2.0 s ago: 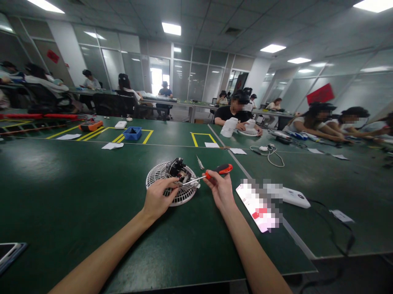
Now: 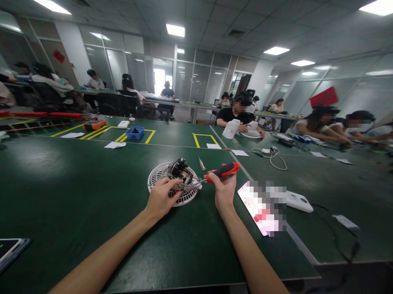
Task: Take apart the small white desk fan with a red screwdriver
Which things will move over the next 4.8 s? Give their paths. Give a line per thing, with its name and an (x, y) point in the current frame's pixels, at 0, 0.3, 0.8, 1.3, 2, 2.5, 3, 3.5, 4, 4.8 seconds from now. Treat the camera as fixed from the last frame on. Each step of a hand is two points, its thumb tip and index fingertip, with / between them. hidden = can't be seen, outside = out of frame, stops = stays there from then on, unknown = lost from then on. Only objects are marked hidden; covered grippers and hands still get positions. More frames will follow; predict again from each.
white fan grille with motor: (174, 182) (175, 182) (175, 182) (174, 182) (175, 183) (175, 182) (175, 183) (175, 183) (169, 188) (166, 192)
left hand: (180, 190)/(182, 181) (180, 189)/(182, 180) (181, 190)/(183, 179) (181, 189)/(182, 178) (179, 185)/(178, 182) (177, 183)/(178, 181) (180, 187)/(174, 168) (177, 178)/(174, 163) (174, 175)/(168, 167) (175, 177)/(164, 170)
right hand: (209, 172)/(224, 166) (210, 171)/(225, 166) (209, 170)/(225, 166) (209, 169)/(226, 168) (211, 172)/(226, 164) (208, 169)/(214, 169) (211, 168)/(212, 173) (215, 166)/(215, 173) (217, 166)/(219, 174) (213, 168)/(218, 175)

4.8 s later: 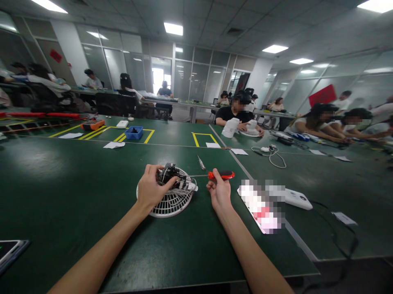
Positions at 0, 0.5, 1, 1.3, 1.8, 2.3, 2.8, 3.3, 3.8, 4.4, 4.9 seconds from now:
right hand: (212, 167)/(218, 174) (211, 167)/(215, 173) (210, 167)/(212, 174) (213, 172)/(214, 174) (213, 173)/(213, 174) (212, 168)/(214, 175) (214, 169)/(215, 174) (215, 175)/(215, 172) (216, 173)/(216, 173) (211, 167)/(211, 173) (210, 176)/(210, 174)

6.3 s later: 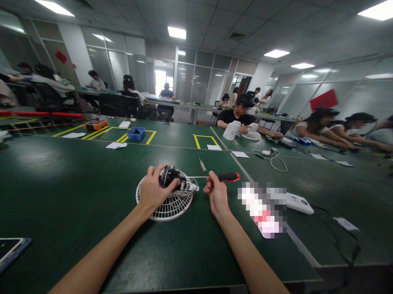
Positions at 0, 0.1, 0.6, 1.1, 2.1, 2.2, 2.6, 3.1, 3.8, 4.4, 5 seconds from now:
right hand: (209, 171)/(209, 179) (209, 170)/(208, 178) (211, 170)/(212, 178) (211, 172)/(214, 181) (212, 172)/(213, 179) (212, 170)/(214, 179) (214, 173)/(212, 171) (210, 171)/(211, 176) (212, 176)/(212, 177) stops

